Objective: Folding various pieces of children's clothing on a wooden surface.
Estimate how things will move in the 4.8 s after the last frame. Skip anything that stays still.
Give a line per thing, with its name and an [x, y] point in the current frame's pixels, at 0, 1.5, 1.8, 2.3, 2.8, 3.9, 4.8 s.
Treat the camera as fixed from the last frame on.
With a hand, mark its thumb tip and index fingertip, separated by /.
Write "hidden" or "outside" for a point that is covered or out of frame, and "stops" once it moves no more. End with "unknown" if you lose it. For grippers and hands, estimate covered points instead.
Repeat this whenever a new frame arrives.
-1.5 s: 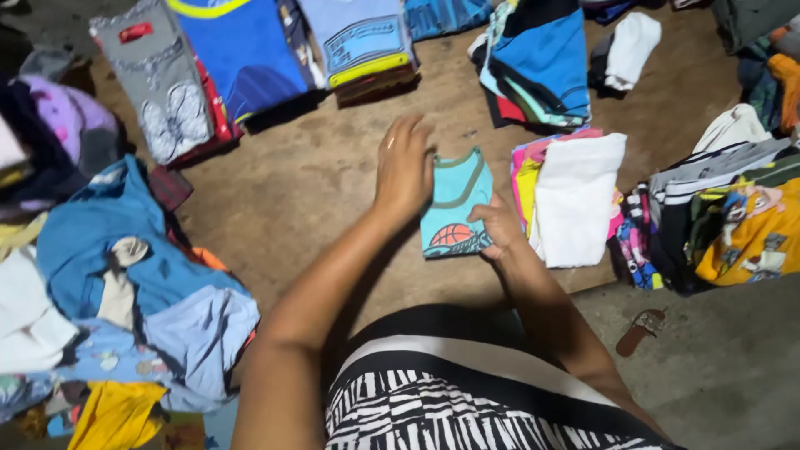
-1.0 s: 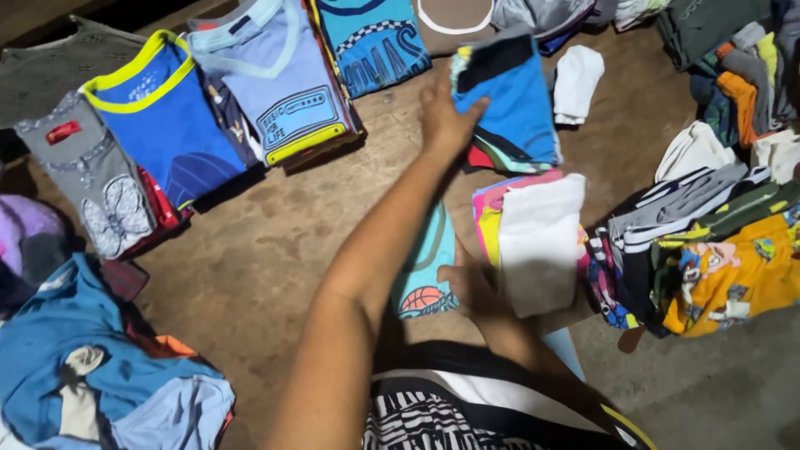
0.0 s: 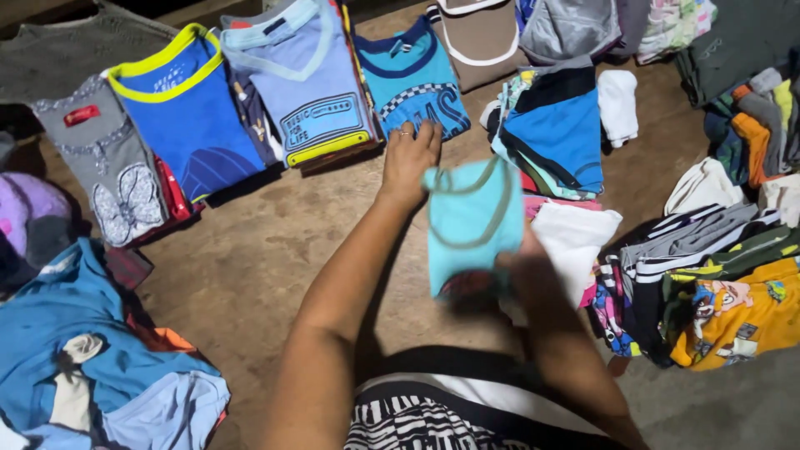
turquoise basketball tank top: [474, 229] [369, 62] [374, 66] [369, 64] [370, 85] [397, 111] [397, 111]
smooth white square cloth: outside outside outside outside outside outside [221, 376]
left hand: [430, 148]/[433, 125] [426, 149]/[410, 102] [426, 157]/[416, 104] [423, 157]/[414, 111] [389, 162]/[390, 134] [131, 424]/[99, 420] [166, 352]/[159, 336]
right hand: [502, 249]/[497, 184] [369, 55]/[367, 29] [372, 40]/[375, 30] [396, 69]/[368, 46] [399, 143]/[390, 133] [112, 410]/[47, 409] [250, 302]/[249, 295]

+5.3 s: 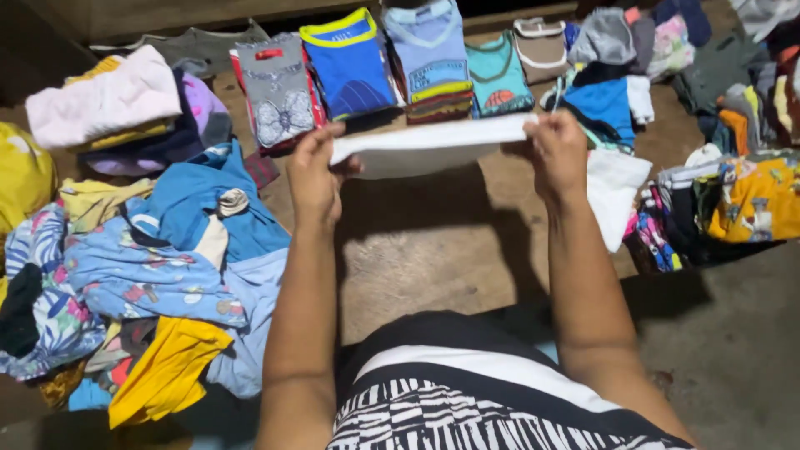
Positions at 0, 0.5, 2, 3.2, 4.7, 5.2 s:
smooth white square cloth: [431, 144] [396, 167] [411, 200] [408, 199] [424, 193] [404, 191]
left hand: [331, 140]/[338, 126] [312, 207]/[331, 191] [351, 223]/[350, 205] [356, 219]/[336, 209] [423, 217]/[417, 186] [386, 195]/[383, 188]
right hand: [527, 128]/[535, 126] [511, 175]/[517, 170] [480, 205]/[469, 175] [402, 214]/[405, 178] [452, 210]/[472, 195] [413, 201]/[419, 190]

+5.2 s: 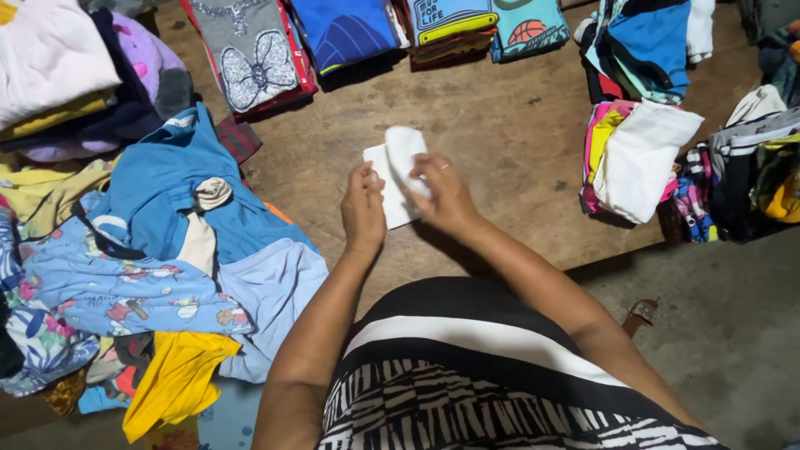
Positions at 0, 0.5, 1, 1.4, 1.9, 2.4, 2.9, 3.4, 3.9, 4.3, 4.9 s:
smooth white square cloth: [398, 177] [411, 176] [435, 183] [466, 181] [477, 179] [503, 152] [491, 170] [484, 183] [464, 199] [456, 185] [457, 181]
left hand: [375, 178]/[371, 165] [394, 191]/[373, 159] [411, 210]/[410, 200] [436, 196]/[445, 170] [436, 190]/[442, 176] [463, 160]/[464, 147] [458, 207]/[466, 174] [450, 204]/[450, 187] [429, 271]/[450, 256] [433, 212]/[406, 170] [436, 206]/[444, 184]
right hand: [408, 189]/[414, 174] [410, 224]/[400, 193] [464, 208]/[455, 192] [492, 191]/[490, 187] [504, 198]/[497, 192] [535, 171]/[533, 159] [498, 199]/[515, 182] [504, 233]/[505, 218] [512, 276]/[505, 267] [484, 191]/[494, 166] [489, 180]/[490, 172]

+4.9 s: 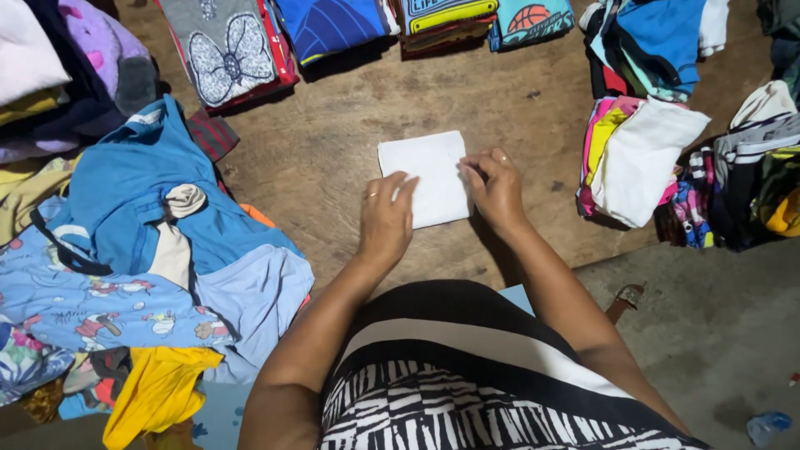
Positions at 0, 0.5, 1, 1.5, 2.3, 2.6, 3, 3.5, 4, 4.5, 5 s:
smooth white square cloth: [424, 179] [432, 181] [435, 181] [437, 183] [451, 217] stops
white rectangular cloth: [645, 160] [645, 160] [645, 160] [645, 160] [645, 160] [663, 179] [659, 200] [651, 246] [477, 217] [406, 183] [409, 190]
left hand: [407, 201]/[414, 178] [453, 165]/[452, 155] [453, 163]/[452, 158] [414, 260]/[409, 256] [538, 304]/[573, 281] [571, 250]/[578, 250] [597, 227]/[587, 230] [621, 236]/[627, 220] [461, 245]/[465, 192] [345, 206]/[325, 156] [352, 190]/[337, 166]
right hand: [465, 169]/[466, 161] [456, 181]/[458, 149] [458, 182]/[459, 151] [459, 180]/[463, 150] [602, 231]/[637, 194] [647, 232]/[652, 216] [688, 238]/[687, 232] [686, 277]/[690, 257] [542, 184]/[504, 206] [486, 174]/[457, 138] [457, 156]/[456, 137]

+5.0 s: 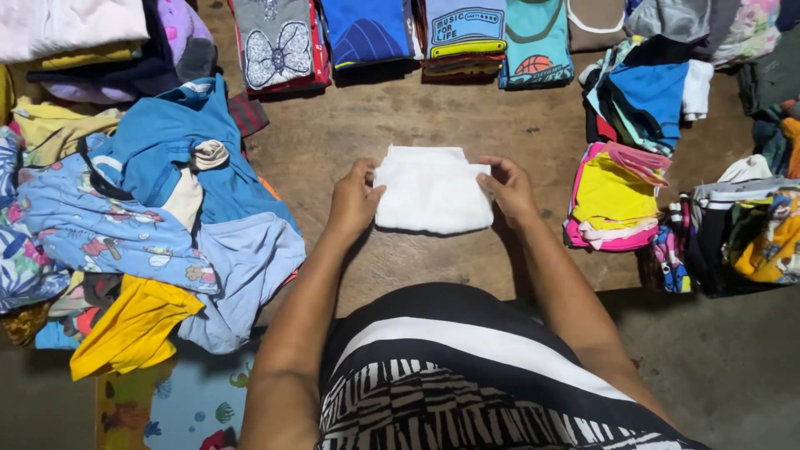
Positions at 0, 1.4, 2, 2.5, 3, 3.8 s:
smooth white square cloth: [425, 154] [425, 154] [425, 154] [425, 154] [425, 154] [399, 167]
white rectangular cloth: [432, 198] [439, 177] [428, 167] [430, 170] [441, 173] [482, 164]
left hand: [384, 187]/[376, 164] [386, 198]/[382, 189] [410, 177]/[396, 143] [404, 177]/[371, 141] [434, 184]/[427, 166] [385, 173]/[374, 163]
right hand: [477, 177]/[479, 162] [494, 212]/[488, 198] [462, 151]/[467, 126] [460, 168]/[480, 129] [476, 171]/[440, 173] [498, 172]/[495, 134]

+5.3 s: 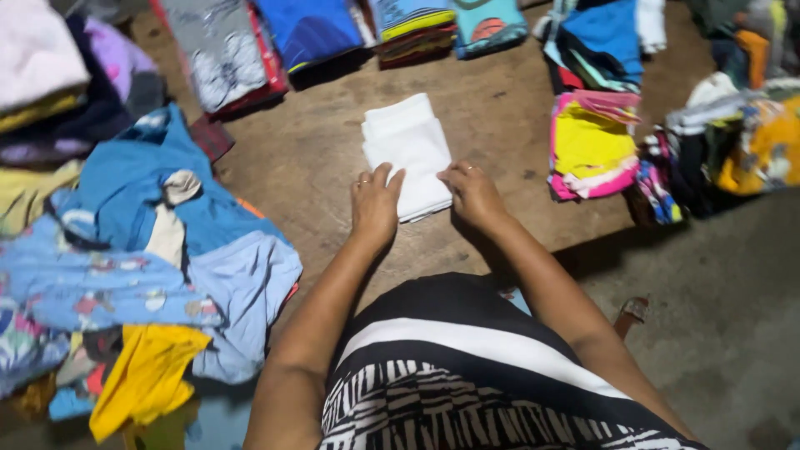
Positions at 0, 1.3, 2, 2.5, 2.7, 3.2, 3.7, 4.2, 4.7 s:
frayed white terry washcloth: [712, 90] [712, 90] [770, 106] [777, 46] [785, 28] [687, 148] [465, 177] [413, 147] [426, 135]
left hand: [395, 193]/[405, 172] outside [772, 91]/[752, 75] [766, 47]/[770, 33] [778, 19]/[779, 3] [648, 150]/[604, 99] [429, 183]/[406, 171] [383, 155]/[370, 125] [518, 148]/[516, 107]
right hand: [448, 183]/[441, 176] outside outside outside outside [724, 172]/[768, 94] [488, 186]/[467, 149] [438, 155]/[421, 109] [545, 163]/[554, 137]

